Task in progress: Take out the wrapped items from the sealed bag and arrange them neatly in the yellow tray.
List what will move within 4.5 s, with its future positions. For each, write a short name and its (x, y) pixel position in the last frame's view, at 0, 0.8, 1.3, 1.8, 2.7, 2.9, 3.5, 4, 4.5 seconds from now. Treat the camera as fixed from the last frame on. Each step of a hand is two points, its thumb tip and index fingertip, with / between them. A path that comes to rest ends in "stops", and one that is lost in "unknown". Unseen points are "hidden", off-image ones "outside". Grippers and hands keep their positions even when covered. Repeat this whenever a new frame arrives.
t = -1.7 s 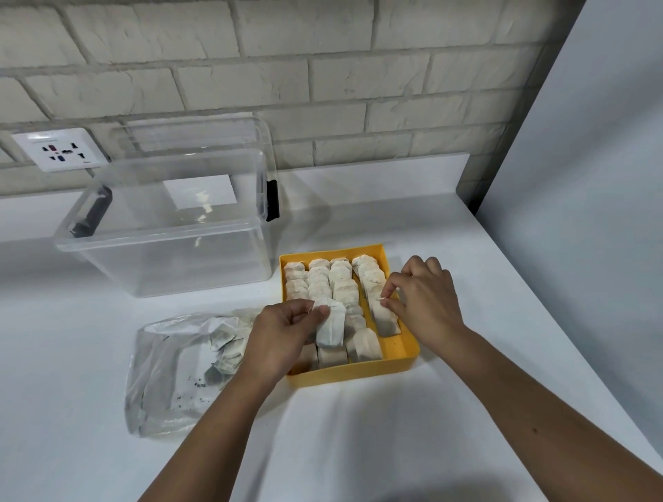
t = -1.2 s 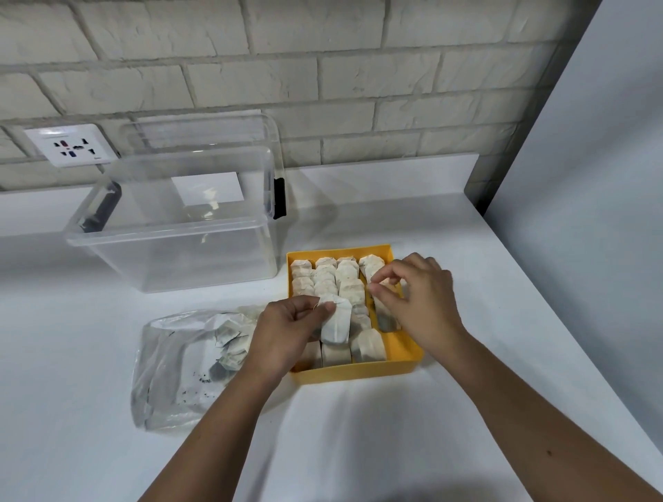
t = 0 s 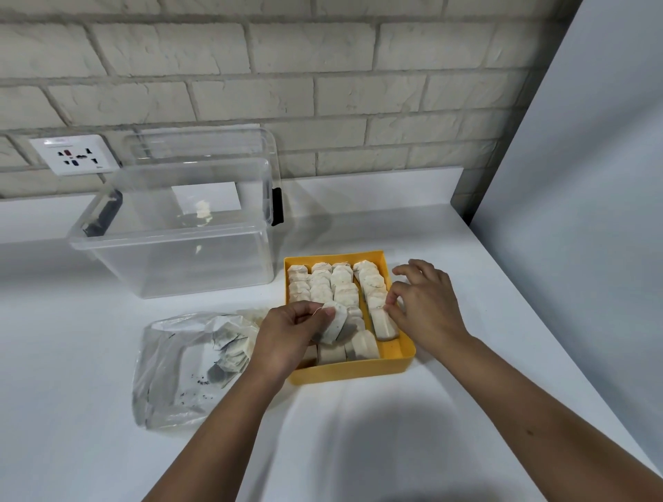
clear plastic bag: (200, 368) (200, 368) (200, 368) (200, 368) (200, 368) (200, 368) (200, 368) (208, 393) (183, 407)
white tea bag: hidden (370, 318) (386, 309) (385, 327) (388, 341) hidden hidden hidden hidden
white tea bag: (333, 323) (346, 323) (340, 322) (338, 324) (362, 320) (389, 342) (388, 334) stops
left hand: (331, 307)/(334, 313) (342, 315)/(344, 312) (334, 313)/(332, 308) (332, 313)/(330, 308) (339, 317)/(342, 314) (330, 321)/(333, 318) (304, 320)/(302, 302) (225, 353)/(228, 319) (188, 326)/(191, 318)
right hand: (386, 306)/(392, 306) (361, 305)/(366, 306) (389, 299)/(387, 298) (382, 313)/(386, 306) (369, 320)/(377, 314) (386, 340)/(390, 329) (375, 324)/(371, 294) (233, 383)/(225, 367) (201, 394)/(198, 346)

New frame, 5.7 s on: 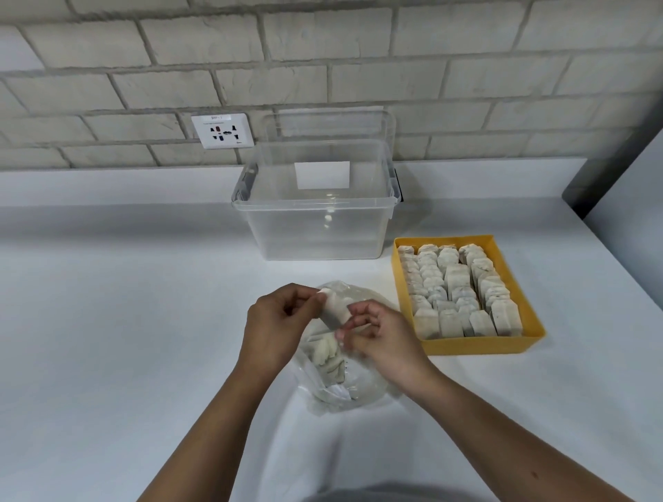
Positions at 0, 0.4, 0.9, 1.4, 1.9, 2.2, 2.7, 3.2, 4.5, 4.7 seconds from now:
bunch of white tea bags: (335, 308) (313, 307) (318, 306) (313, 302) (339, 306) (320, 302) (316, 310) (332, 305) (311, 313) (314, 313)
left hand: (319, 294)/(322, 301) (307, 293)/(308, 302) (310, 292)/(312, 299) (298, 285)/(302, 290) (320, 285)/(334, 302) (316, 285)/(318, 292) (303, 288)/(306, 299) (317, 287)/(324, 297) (299, 292)/(302, 300) (303, 292)/(307, 302)
right hand: (335, 333)/(343, 314) (324, 348)/(317, 337) (317, 339)/(324, 323) (343, 326)/(341, 311) (337, 312)/(340, 315) (345, 311)/(346, 311) (327, 341)/(330, 336) (349, 305)/(345, 309) (341, 331)/(342, 331) (332, 337)/(337, 332)

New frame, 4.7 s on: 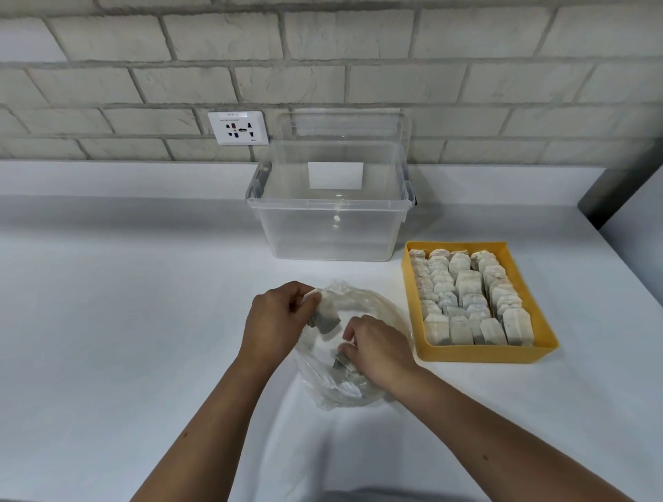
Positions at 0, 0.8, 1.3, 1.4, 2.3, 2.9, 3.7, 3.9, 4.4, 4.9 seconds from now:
bunch of white tea bags: (324, 314) (345, 315) (327, 304) (327, 304) (327, 305) (344, 313) (321, 321) (321, 320) (343, 294) (439, 300)
white tea bag: hidden hidden hidden hidden (341, 368) (341, 368) (338, 370) (336, 370) (388, 323) (531, 325)
left hand: (314, 292)/(317, 302) (330, 294)/(341, 298) (321, 290)/(317, 304) (318, 289)/(316, 304) (318, 290)/(317, 304) (327, 291)/(335, 308) (318, 306)/(314, 308) (316, 305)/(313, 307) (336, 282)/(336, 284) (434, 288)/(434, 287)
right hand: (340, 338)/(345, 333) (347, 303)/(355, 305) (349, 319)/(352, 314) (345, 348)/(355, 336) (363, 323)/(362, 314) (350, 298)/(355, 291) (336, 370)/(349, 353) (339, 370)/(348, 368) (392, 318)/(394, 304) (525, 318)/(530, 313)

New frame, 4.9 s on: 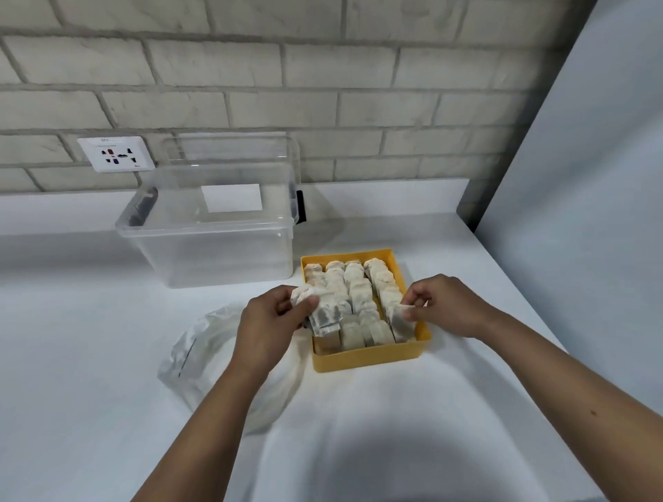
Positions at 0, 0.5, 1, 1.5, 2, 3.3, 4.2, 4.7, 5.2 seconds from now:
bunch of white tea bags: (319, 311) (343, 316) (345, 311) (359, 320) (345, 317) (350, 319) (341, 315) (353, 321) (326, 307)
white tea bag: hidden hidden hidden hidden hidden (370, 317) (385, 332) stops
left hand: (313, 299)/(314, 298) (336, 303)/(335, 301) (338, 299)/(337, 296) (353, 310)/(351, 305) (341, 303)/(341, 299) (351, 307)/(349, 303) (336, 303)/(329, 305) (348, 307)/(345, 303) (320, 299)/(318, 288)
right hand: (401, 316)/(404, 311) (401, 311)/(399, 302) (387, 304)/(390, 292) (365, 307)/(373, 305) (407, 320)/(411, 319) (371, 297)/(377, 295) (377, 313)/(382, 310) (356, 307)/(362, 305) (375, 304)/(382, 304)

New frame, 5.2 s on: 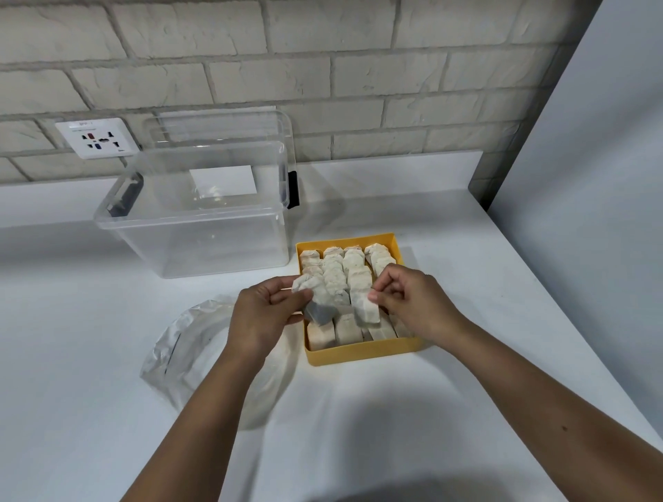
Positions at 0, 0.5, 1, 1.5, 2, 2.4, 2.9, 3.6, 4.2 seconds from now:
bunch of white tea bags: (316, 300) (314, 301) (341, 309) (335, 301) (332, 307) (312, 296) (312, 298) (329, 299) (326, 330)
white tea bag: (366, 306) (349, 326) hidden hidden hidden hidden hidden hidden hidden
white tea bag: hidden hidden hidden hidden (348, 301) (363, 322) (351, 324) (368, 325) (368, 325)
left hand: (309, 292)/(307, 280) (305, 293)/(302, 281) (334, 300)/(328, 291) (330, 291)/(335, 290) (331, 292)/(335, 296) (308, 281)/(311, 283) (307, 284)/(310, 288) (328, 286)/(330, 290) (322, 315)/(311, 314)
right hand: (370, 296)/(376, 296) (350, 318)/(357, 317) (341, 290)/(348, 290) (350, 281)/(354, 282) (350, 284)/(353, 278) (359, 309)/(363, 304) (350, 307)/(352, 303) (328, 298)/(336, 292) (322, 329)/(337, 328)

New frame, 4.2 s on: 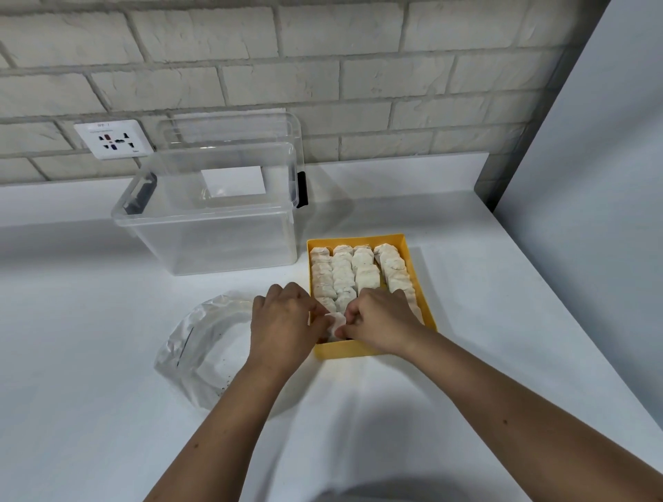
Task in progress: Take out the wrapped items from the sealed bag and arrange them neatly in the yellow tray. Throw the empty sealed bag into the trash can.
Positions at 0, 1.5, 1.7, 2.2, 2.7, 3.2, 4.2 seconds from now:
yellow tray: (370, 296) (380, 291) (383, 280) (373, 241) (366, 218) stops
clear plastic bag: (227, 354) (227, 354) (227, 354) (227, 354) (227, 354) (227, 354) (258, 352)
bunch of white tea bags: (334, 326) (339, 230) stops
left hand: (330, 311)/(320, 310) (328, 297)/(323, 280) (331, 288)/(322, 266) (325, 247)/(326, 238) (318, 218)/(322, 212) (316, 213)/(315, 209) (215, 326)/(200, 292)
right hand: (331, 324)/(345, 324) (440, 280)/(428, 276) (441, 269)/(428, 265) (422, 231)/(416, 231) (411, 209)/(404, 210) (407, 205)/(404, 204) (275, 338)/(288, 320)

